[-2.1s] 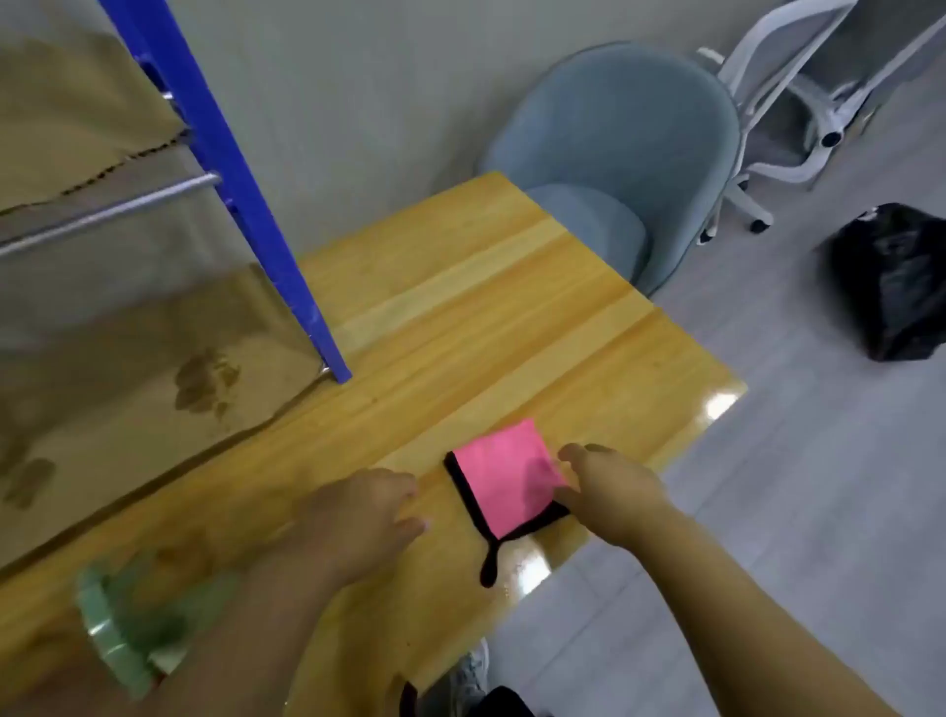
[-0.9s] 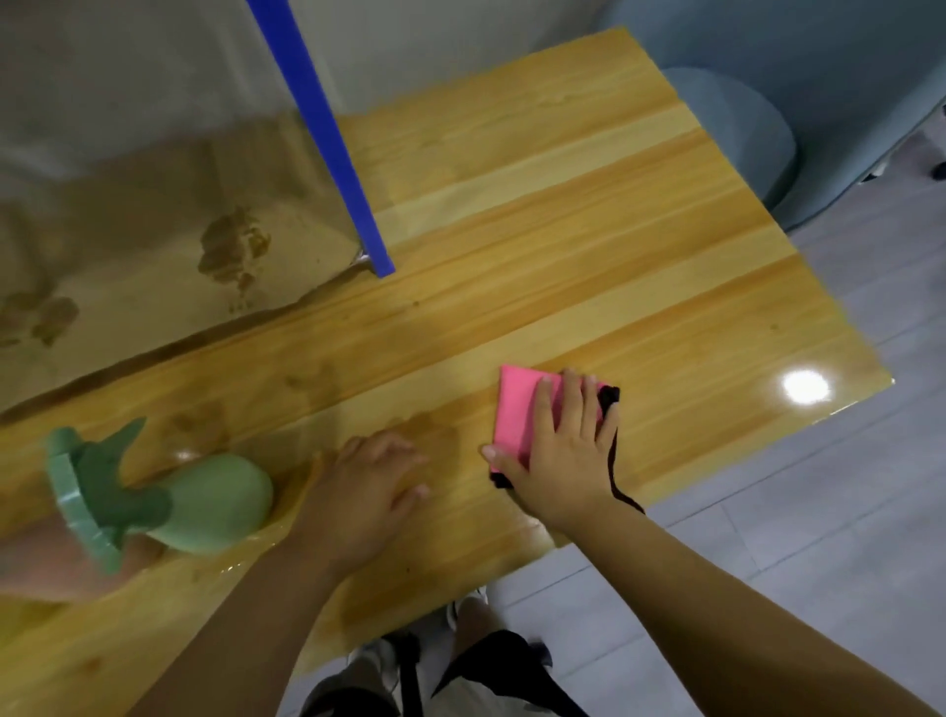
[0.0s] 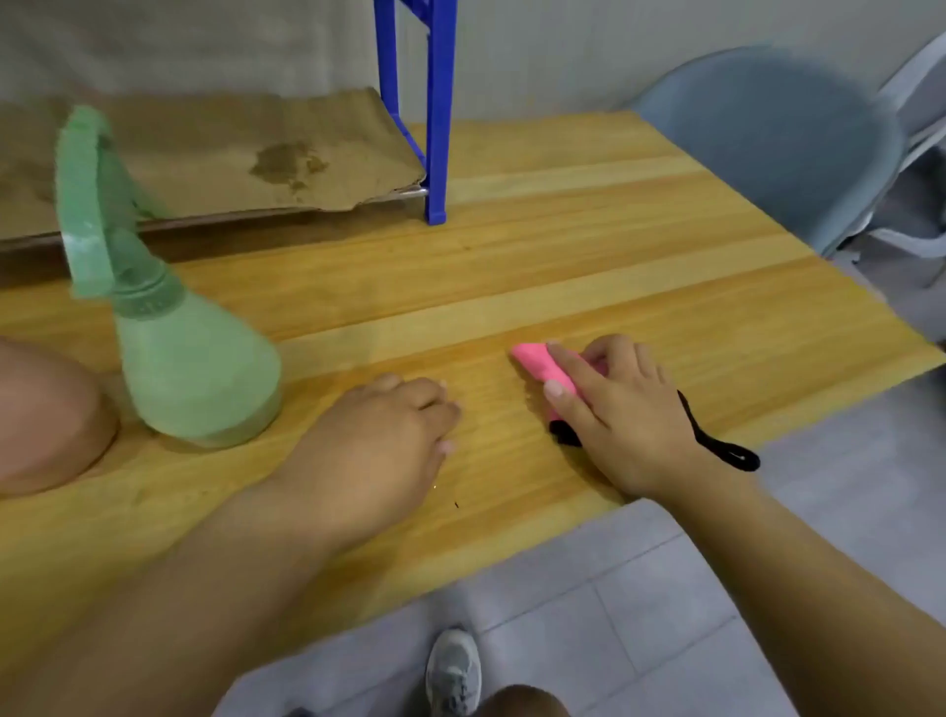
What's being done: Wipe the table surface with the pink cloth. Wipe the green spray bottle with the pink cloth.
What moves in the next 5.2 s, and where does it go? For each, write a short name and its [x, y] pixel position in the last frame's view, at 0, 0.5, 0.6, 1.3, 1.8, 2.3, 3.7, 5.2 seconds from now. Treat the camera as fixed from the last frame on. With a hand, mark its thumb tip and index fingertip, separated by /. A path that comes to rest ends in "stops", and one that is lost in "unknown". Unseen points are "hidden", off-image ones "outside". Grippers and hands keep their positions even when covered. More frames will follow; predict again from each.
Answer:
pink cloth with black trim: [556, 375] [546, 403] [534, 384] [325, 336] [288, 270] [234, 177] [277, 293] [310, 293]
small green spray bottle: [174, 325] [174, 325] [174, 325] [174, 325] [213, 337] [242, 338] [226, 338] [226, 336]
left hand: [443, 446]/[451, 420] [407, 546]/[405, 500] [382, 540]/[380, 493] [139, 344]/[52, 247] [198, 292]/[139, 185] [213, 303]/[185, 219] [174, 300]/[169, 230] [178, 291]/[170, 234]
right hand: [551, 379]/[547, 333] [539, 396]/[527, 348] [526, 382]/[511, 331] [301, 315]/[299, 215] [266, 249]/[232, 183] [203, 141]/[167, 55] [258, 261]/[251, 191] [290, 260]/[269, 202]

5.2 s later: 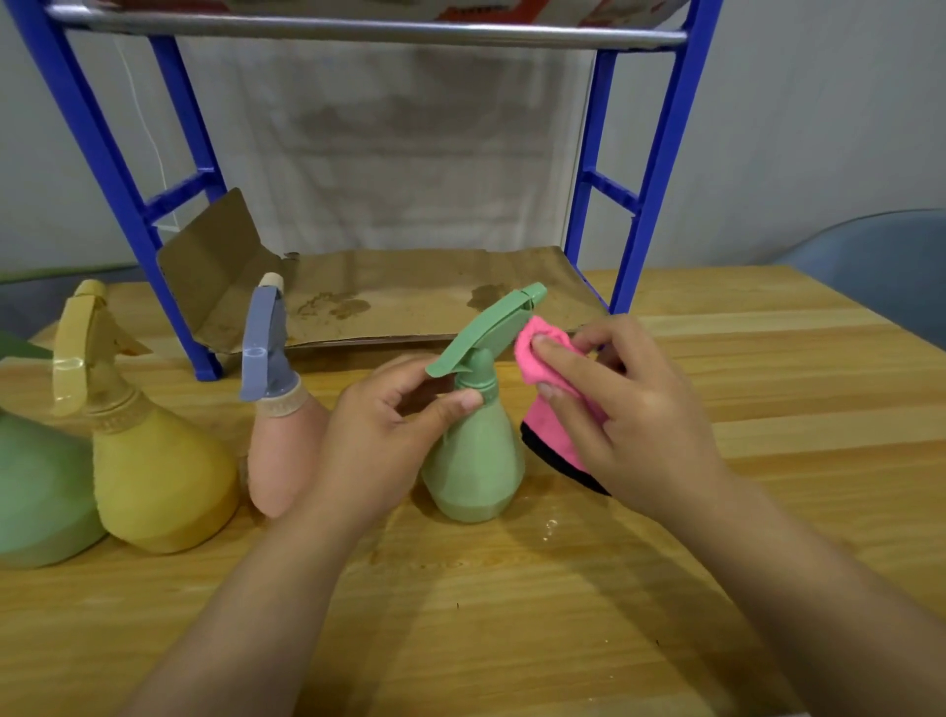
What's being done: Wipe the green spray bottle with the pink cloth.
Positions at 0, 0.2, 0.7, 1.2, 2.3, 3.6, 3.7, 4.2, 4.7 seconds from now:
pink cloth with black trim: [556, 407] [518, 382] [575, 372] [577, 419] [554, 468] [513, 411] [484, 454] [530, 442] [581, 474]
small green spray bottle: [476, 432] [475, 438] [480, 433] [481, 424] [475, 430] [502, 412] [513, 376] [506, 423] [526, 436]
left hand: [484, 395]/[487, 355] [486, 397]/[493, 359] [482, 397]/[485, 354] [470, 388]/[467, 352] [513, 357]/[500, 297] [455, 346]/[474, 307] [459, 343]/[474, 306] [468, 341]/[489, 302] [482, 370]/[470, 309]
right hand: [544, 379]/[536, 335] [519, 367]/[504, 316] [554, 362]/[548, 319] [568, 381]/[558, 320] [540, 435]/[517, 383] [511, 379]/[506, 338] [468, 442]/[463, 398] [535, 417]/[523, 364] [581, 450]/[569, 399]

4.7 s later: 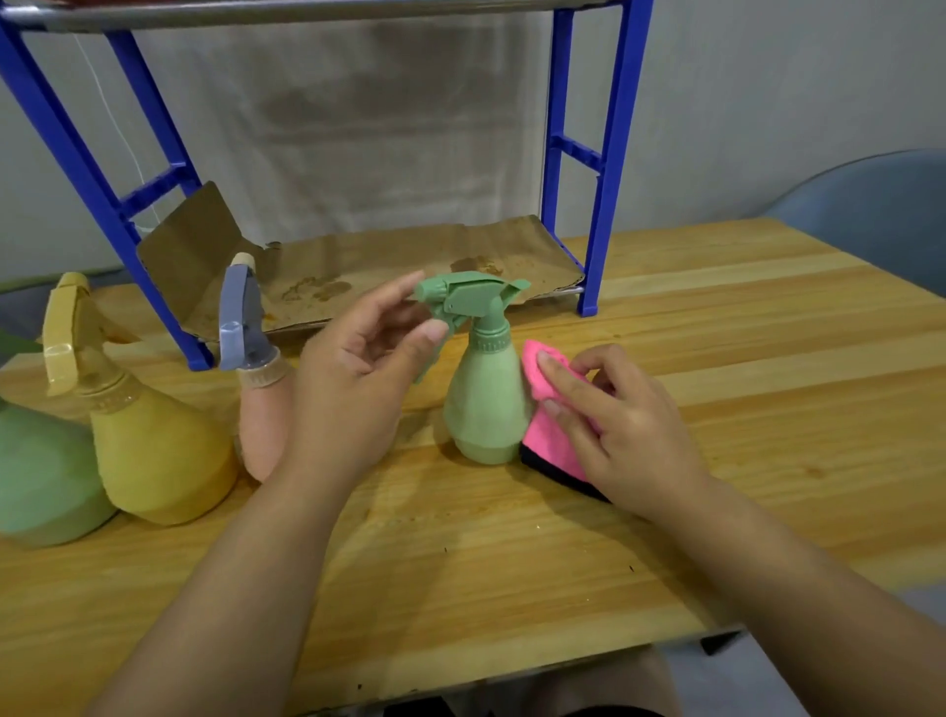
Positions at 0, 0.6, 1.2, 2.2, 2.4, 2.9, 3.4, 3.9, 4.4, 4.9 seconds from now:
pink cloth with black trim: [553, 421] [547, 412] [548, 365] [500, 346] [515, 339] [514, 351] [508, 355] [532, 347] stops
small green spray bottle: [488, 381] [489, 378] [489, 337] [464, 316] [475, 316] [484, 327] [474, 323] [499, 326] [495, 323] [482, 315]
left hand: [443, 324]/[428, 267] [519, 430]/[483, 364] [518, 383]/[475, 322] [494, 349]/[470, 303] [495, 355]/[479, 306] [499, 359]/[489, 304] [504, 354]/[490, 300] [501, 349]/[494, 306] [485, 345]/[489, 334] [470, 320]/[468, 327]
right hand: [551, 398]/[539, 352] [544, 386]/[532, 338] [549, 339]/[537, 291] [500, 358]/[496, 287] [516, 341]/[502, 273] [508, 344]/[511, 267] [506, 362]/[495, 281] [523, 331]/[524, 256] [526, 323]/[514, 260] [525, 351]/[517, 265]

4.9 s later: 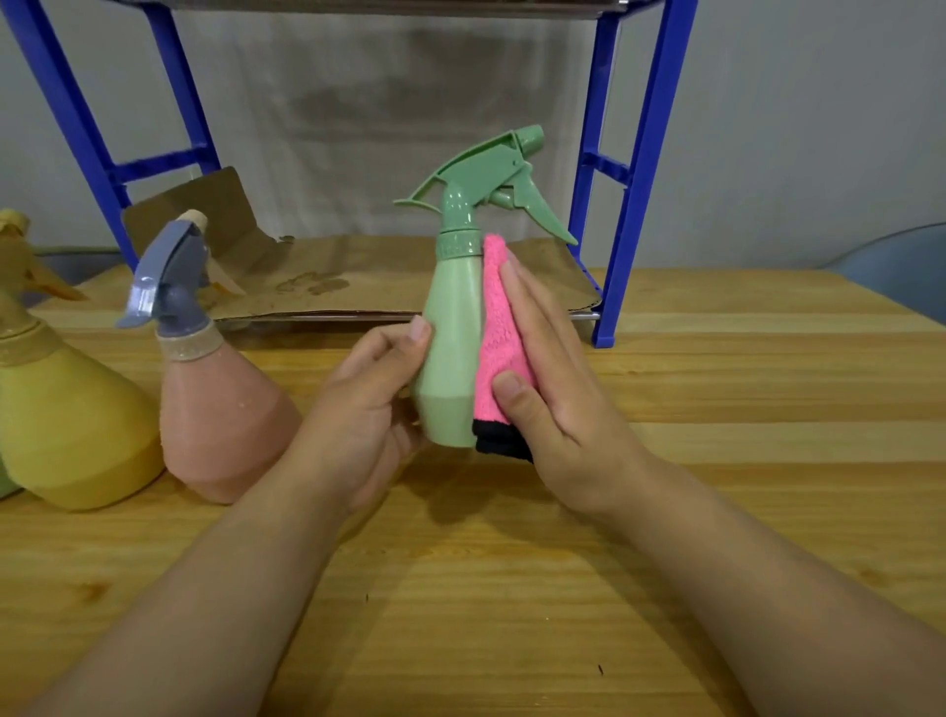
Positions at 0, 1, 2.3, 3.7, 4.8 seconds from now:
pink cloth with black trim: [501, 355] [504, 353] [494, 386] [576, 395] [622, 378]
small green spray bottle: [457, 313] [459, 321] [438, 330] [505, 366] [508, 382]
left hand: [431, 312]/[446, 331] [461, 346]/[470, 337] [439, 352]/[447, 330] [539, 436]/[495, 344] [529, 444]/[492, 357]
right hand: [490, 355]/[502, 258] [493, 345]/[500, 262] [479, 371]/[482, 274] [576, 327]/[575, 293] [626, 283]/[596, 301]

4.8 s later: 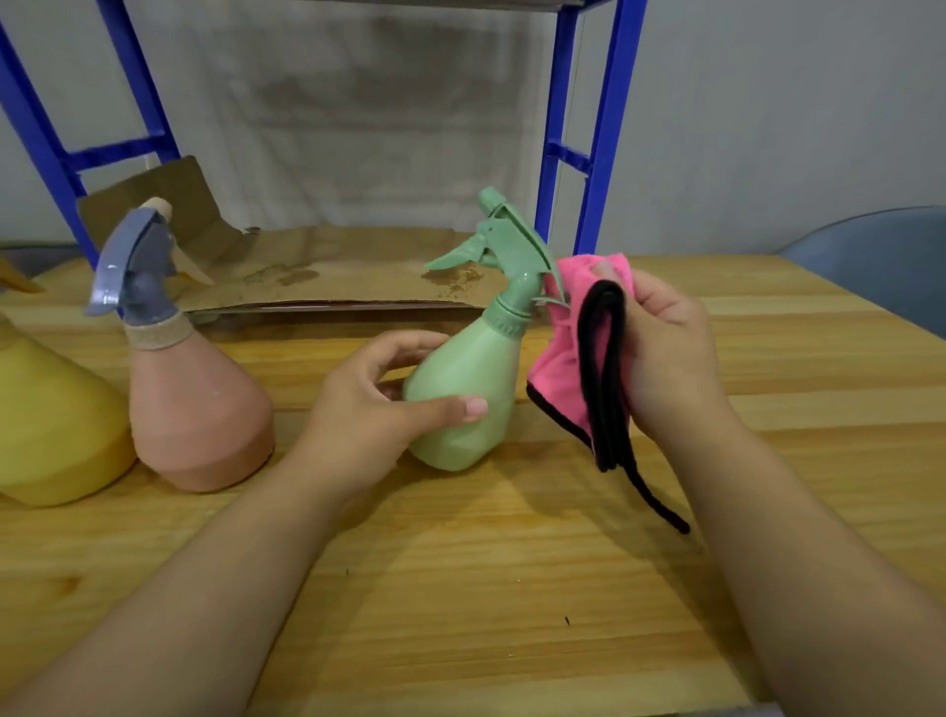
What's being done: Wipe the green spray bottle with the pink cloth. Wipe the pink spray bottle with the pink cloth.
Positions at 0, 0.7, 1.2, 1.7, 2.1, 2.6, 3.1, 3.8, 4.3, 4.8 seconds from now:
pink cloth with black trim: [582, 355] [599, 409] [621, 408] [594, 385] [503, 406] [446, 396] [468, 390] [417, 395] [443, 352] [445, 334]
small green spray bottle: [476, 361] [495, 340] [558, 312] [546, 282] stops
pink spray bottle: [189, 381] [189, 381] [189, 381] [189, 381] [189, 381] [189, 381] [331, 361] [365, 342] [370, 353] [369, 386]
left hand: [497, 419]/[461, 339] [492, 384]/[469, 342] [543, 346]/[531, 319] [494, 361]/[493, 332] [314, 428]/[305, 398] [193, 362]/[144, 300] [335, 340]/[341, 278] [360, 356]/[367, 291] [371, 361]/[387, 296] [365, 352]/[355, 284]
right hand: [584, 266]/[556, 283] [562, 364]/[555, 344] [583, 360]/[584, 335] [562, 344]/[567, 303] [480, 394]/[471, 336] [435, 376]/[443, 346] [451, 360]/[438, 306] [416, 360]/[405, 309] [421, 332]/[413, 281] [446, 286]/[441, 213]

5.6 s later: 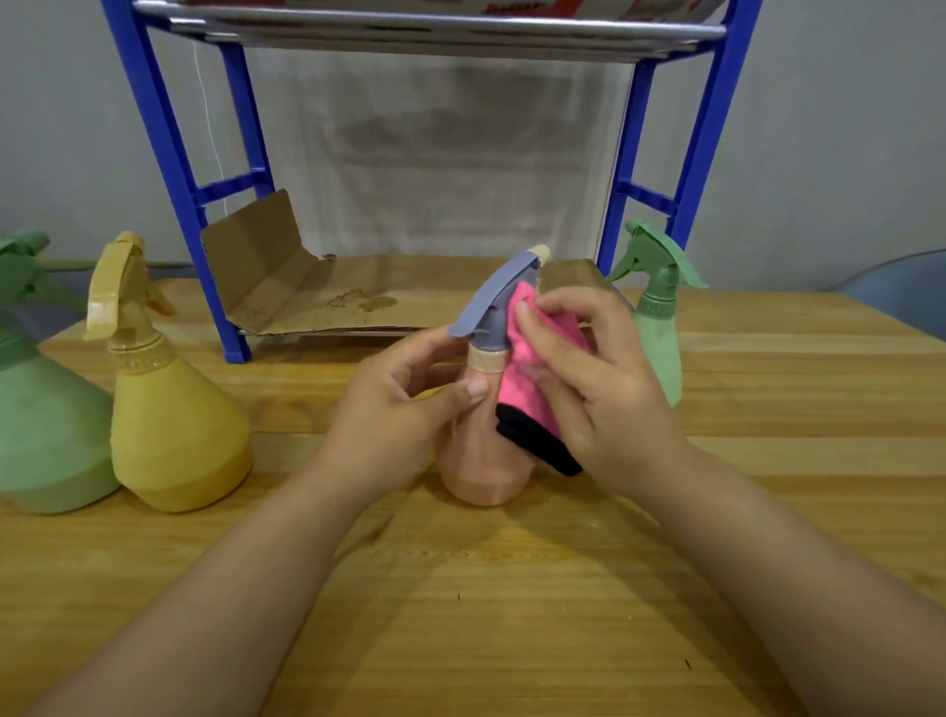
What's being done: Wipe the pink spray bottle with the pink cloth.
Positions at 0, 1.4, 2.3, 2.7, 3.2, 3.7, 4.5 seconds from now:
pink cloth with black trim: [532, 384] [562, 377] [539, 380] [523, 421] [549, 426] [544, 434] [475, 413]
pink spray bottle: [480, 414] [480, 417] [478, 425] [469, 425] [465, 415] [482, 401] [478, 392]
left hand: [495, 392]/[494, 329] [474, 342]/[491, 330] [488, 364]/[486, 363] [468, 357]/[479, 367] [486, 383]/[425, 344] [454, 363]/[396, 326] [434, 348]/[448, 319]
right hand: [530, 348]/[521, 303] [563, 330]/[559, 281] [541, 337]/[529, 293] [514, 377]/[502, 340] [541, 385]/[544, 329] [533, 395]/[525, 352] [446, 374]/[450, 350]

